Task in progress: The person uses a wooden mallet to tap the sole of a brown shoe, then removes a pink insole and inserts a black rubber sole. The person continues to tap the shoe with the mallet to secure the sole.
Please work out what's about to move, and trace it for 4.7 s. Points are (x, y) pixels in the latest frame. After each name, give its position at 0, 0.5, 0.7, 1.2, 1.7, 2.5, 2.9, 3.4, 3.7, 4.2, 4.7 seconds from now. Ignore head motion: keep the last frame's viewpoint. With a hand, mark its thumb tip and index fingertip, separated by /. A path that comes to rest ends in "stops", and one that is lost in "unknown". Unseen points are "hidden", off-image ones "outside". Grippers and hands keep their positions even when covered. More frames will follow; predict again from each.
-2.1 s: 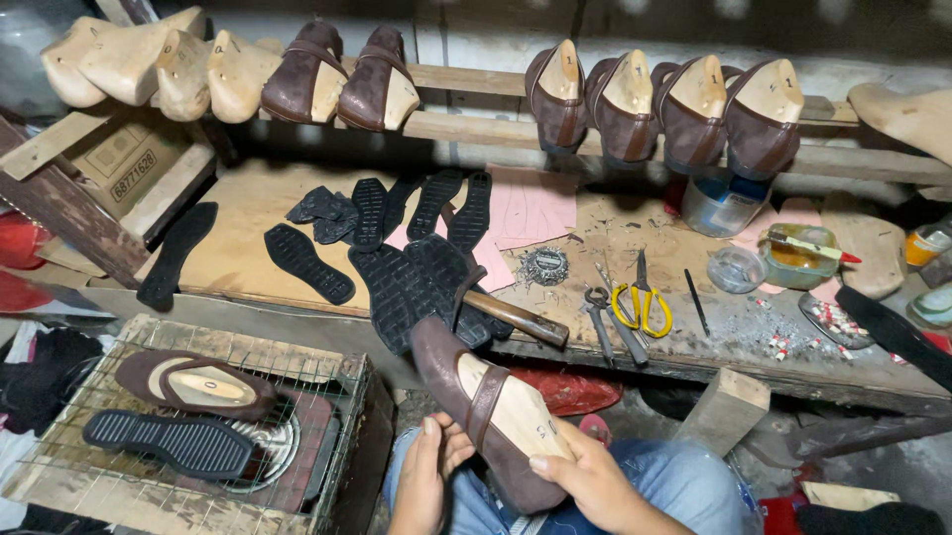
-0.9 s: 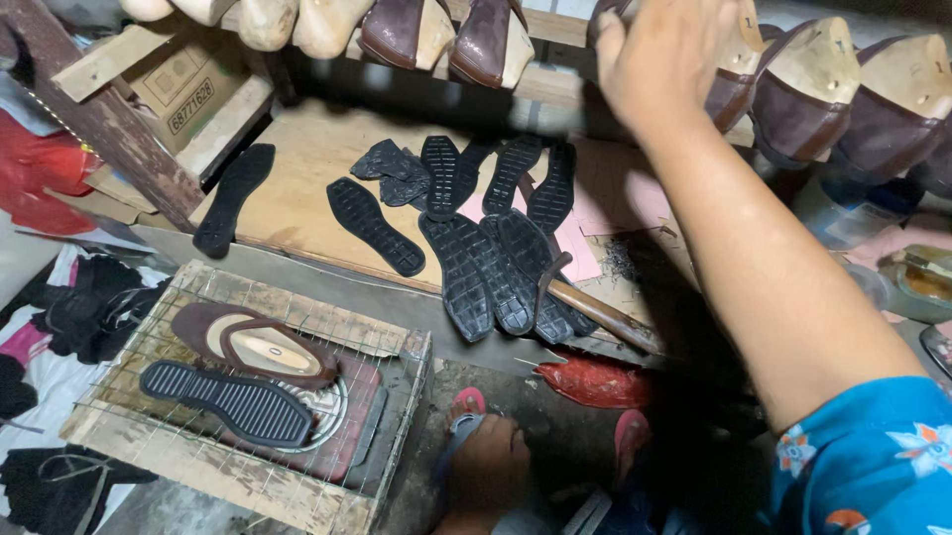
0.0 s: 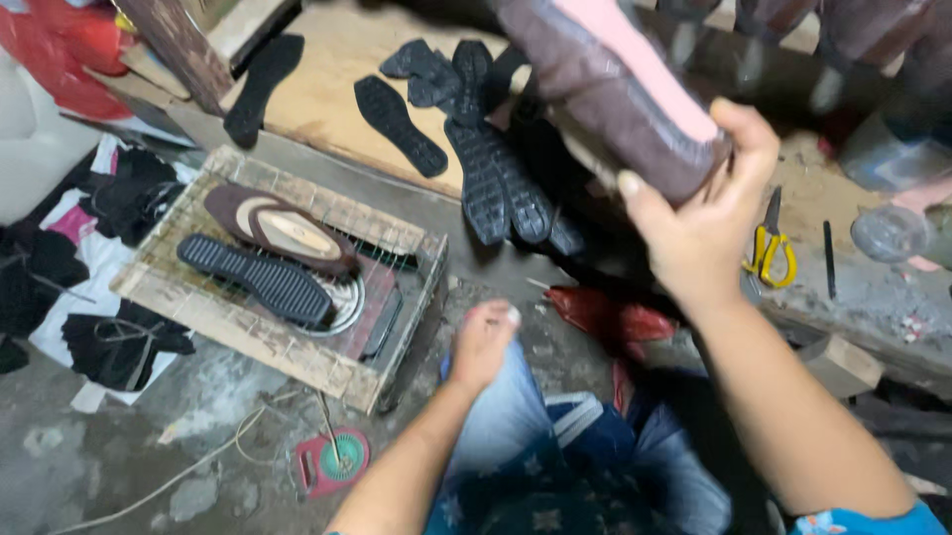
brown strap shoe on wooden last: (617, 89) (501, 362) (512, 375) (521, 383) (515, 384) (509, 370) (506, 368) (477, 357) (543, 371) (596, 404) (489, 315)
brown strap shoe on wooden last: (283, 232) (283, 232) (283, 232) (283, 232) (283, 232) (283, 232) (283, 232) (283, 232) (283, 232) (293, 225) (270, 314)
left hand: (509, 311)/(506, 300) (490, 348)/(464, 301) (511, 378)/(494, 318) (503, 380)/(513, 319) (500, 369)/(505, 322) (498, 387)/(500, 310) (495, 359)/(496, 308) (470, 351)/(462, 300) (511, 376)/(502, 318) (322, 219)/(251, 242) (229, 349)/(236, 315)
right hand: (626, 186)/(712, 127) (553, 447)/(573, 372) (557, 405)/(566, 336) (543, 394)/(543, 336) (579, 346)/(578, 304) (529, 430)/(538, 399) (526, 428)/(538, 400) (532, 402)/(527, 345) (567, 385)/(563, 305) (665, 439)/(633, 378) (552, 364)/(534, 327)

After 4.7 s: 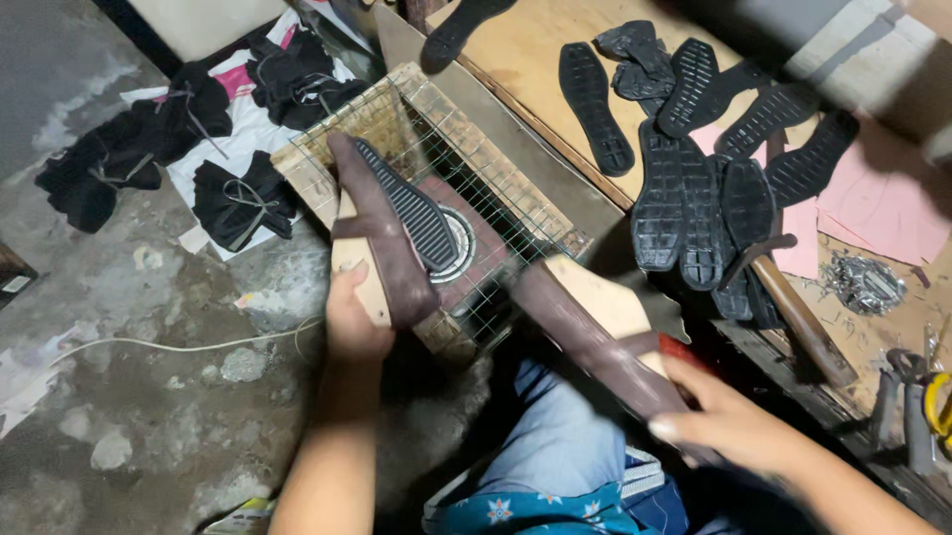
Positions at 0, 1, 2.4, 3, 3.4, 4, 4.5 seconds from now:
brown strap shoe on wooden last: (602, 339) (424, 160) (435, 183) stops
brown strap shoe on wooden last: (379, 238) (421, 323) (721, 498) (692, 488) (669, 488) (660, 473) (671, 486)
black ribbed rubber sole: (412, 213) (412, 213) (412, 213) (412, 213) (412, 213) (393, 214) (345, 222)
left hand: (359, 266)/(372, 233) (409, 357)/(402, 312) (663, 418)/(676, 409) (613, 415)/(644, 404) (601, 429)/(608, 397) (465, 289)/(435, 266) (361, 285)/(363, 280)
right hand: (666, 428)/(648, 374) (454, 233)/(471, 195) outside/(811, 527) outside outside/(751, 521) outside/(746, 517) outside/(779, 508)

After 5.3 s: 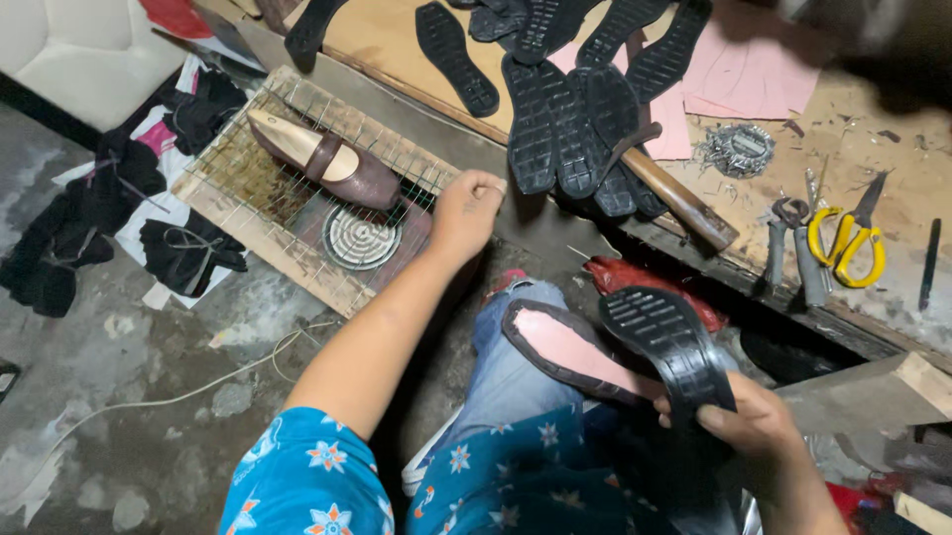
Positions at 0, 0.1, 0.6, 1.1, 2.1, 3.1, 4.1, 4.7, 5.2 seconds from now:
brown strap shoe on wooden last: (580, 354) (580, 354) (580, 354) (580, 354) (580, 354) (580, 354) (568, 319) (526, 302) (520, 300)
black ribbed rubber sole: (677, 364) (691, 354) (679, 363) (636, 333) (639, 339) (670, 347) (748, 373) (583, 365) (544, 353)
black ribbed rubber sole: (455, 58) (455, 58) (444, 29) (488, 243) (485, 275) (299, 202) (301, 211) stops
left hand: (508, 177)/(504, 182) (501, 147)/(486, 141) (457, 47)/(447, 53) (510, 287)/(479, 192) (523, 324)/(467, 252) (342, 218)/(310, 209) (530, 283)/(514, 242) (518, 284)/(525, 226) (525, 331)/(528, 241)
right hand: (707, 419)/(676, 386) (724, 423)/(693, 391) (705, 419)/(698, 388) (612, 390)/(606, 312) (604, 381)/(611, 320) (649, 382)/(645, 339) (794, 420)/(685, 380) (606, 389)/(595, 349) (556, 350)/(551, 329)

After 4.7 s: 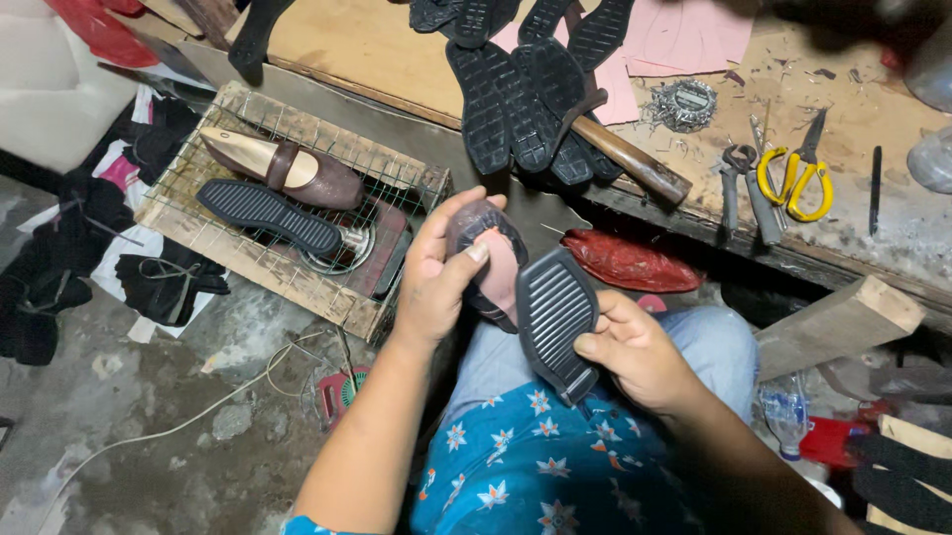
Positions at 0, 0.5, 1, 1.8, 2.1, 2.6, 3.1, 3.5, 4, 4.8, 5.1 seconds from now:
brown strap shoe on wooden last: (489, 265) (478, 260) (470, 256) (466, 258) (460, 269) (469, 275) (456, 261) (449, 262) (493, 273) (610, 340) (616, 340)
black ribbed rubber sole: (558, 322) (516, 314) (502, 300) (500, 304) (497, 313) (493, 308) (461, 245) (452, 246) (492, 268) (600, 360) (609, 358)
left hand: (481, 249)/(481, 194) (489, 289)/(484, 207) (498, 275)/(480, 210) (490, 267)/(479, 214) (481, 273)/(473, 225) (467, 261)/(459, 225) (402, 173)/(413, 184) (391, 186)/(403, 188) (440, 248)/(430, 233) (551, 359)/(547, 309) (580, 365)/(569, 311)
right hand: (582, 342)/(568, 307) (531, 313)/(525, 294) (522, 307)/(515, 287) (521, 306)/(512, 287) (517, 314)/(508, 297) (506, 309)/(503, 300) (511, 321)/(520, 251) (496, 304)/(503, 248) (561, 324)/(570, 259) (667, 385)/(679, 350) (662, 378)/(680, 341)

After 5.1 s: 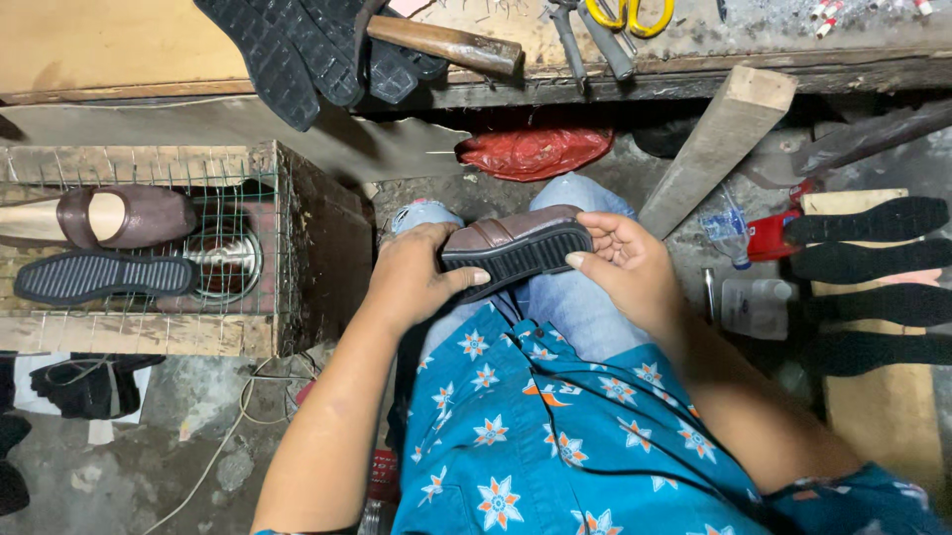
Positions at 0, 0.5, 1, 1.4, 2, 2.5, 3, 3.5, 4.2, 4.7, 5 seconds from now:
brown strap shoe on wooden last: (506, 241) (512, 241) (442, 273) (387, 298) (389, 291) (391, 282) (383, 250) (466, 244) (473, 252) stops
black ribbed rubber sole: (512, 260) (519, 264) (472, 308) (413, 332) (416, 326) (414, 330) (412, 274) (474, 271) stops
left hand: (485, 280)/(456, 231) (493, 281)/(481, 246) (446, 315)/(418, 294) (333, 222)/(379, 183) (339, 238)/(393, 214) (414, 315)/(384, 226) (409, 288)/(358, 214) (448, 284)/(426, 216) (428, 288)/(421, 244) (398, 298)/(401, 264) (426, 300)/(404, 261)
right hand: (569, 257)/(573, 212) (571, 265)/(591, 210) (483, 282)/(470, 247) (432, 310)/(410, 257) (439, 307)/(427, 260) (438, 309)/(432, 270) (439, 288)/(424, 219) (470, 285)/(450, 242) (453, 291)/(441, 249) (455, 295)/(446, 260) (452, 284)/(449, 269)

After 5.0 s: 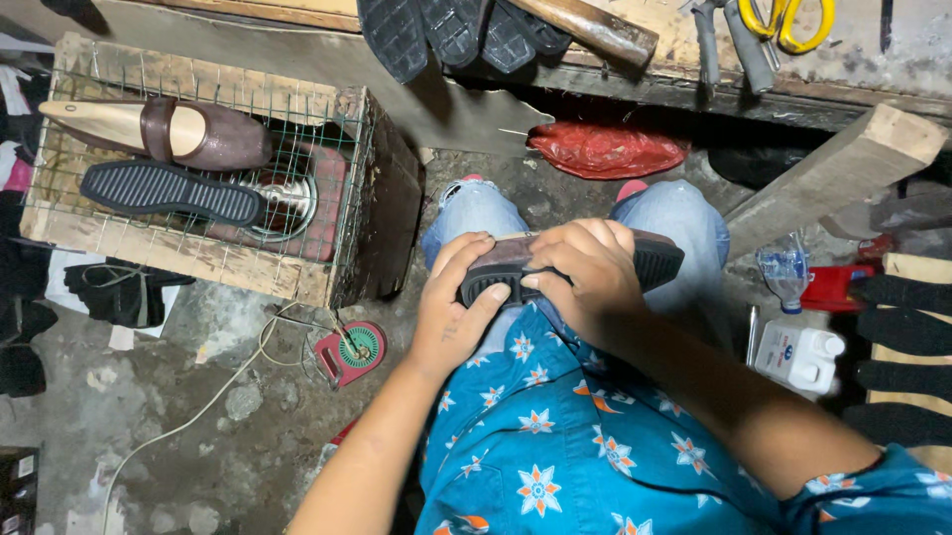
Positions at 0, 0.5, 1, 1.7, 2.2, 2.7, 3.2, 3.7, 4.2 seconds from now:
brown strap shoe on wooden last: (558, 257) (559, 252) (558, 255) (561, 250) (561, 247) (582, 252) (600, 253) (604, 254) (619, 256)
black ribbed rubber sole: (562, 273) (561, 265) (560, 270) (563, 266) (559, 268) (581, 270) (603, 273) (612, 275) (630, 274)
left hand: (505, 293)/(490, 248) (498, 271)/(487, 239) (501, 275)/(489, 243) (516, 278)/(490, 244) (520, 274)/(499, 242) (578, 274)/(570, 233) (579, 271)/(575, 238) (589, 275)/(586, 238) (631, 283)/(618, 234)
right hand: (534, 282)/(536, 267) (562, 273)/(564, 235) (555, 265)/(569, 250) (536, 271)/(535, 252) (591, 268)/(598, 222) (597, 273)/(606, 257) (619, 278)/(637, 236) (629, 270)/(661, 238) (662, 275)/(674, 250)

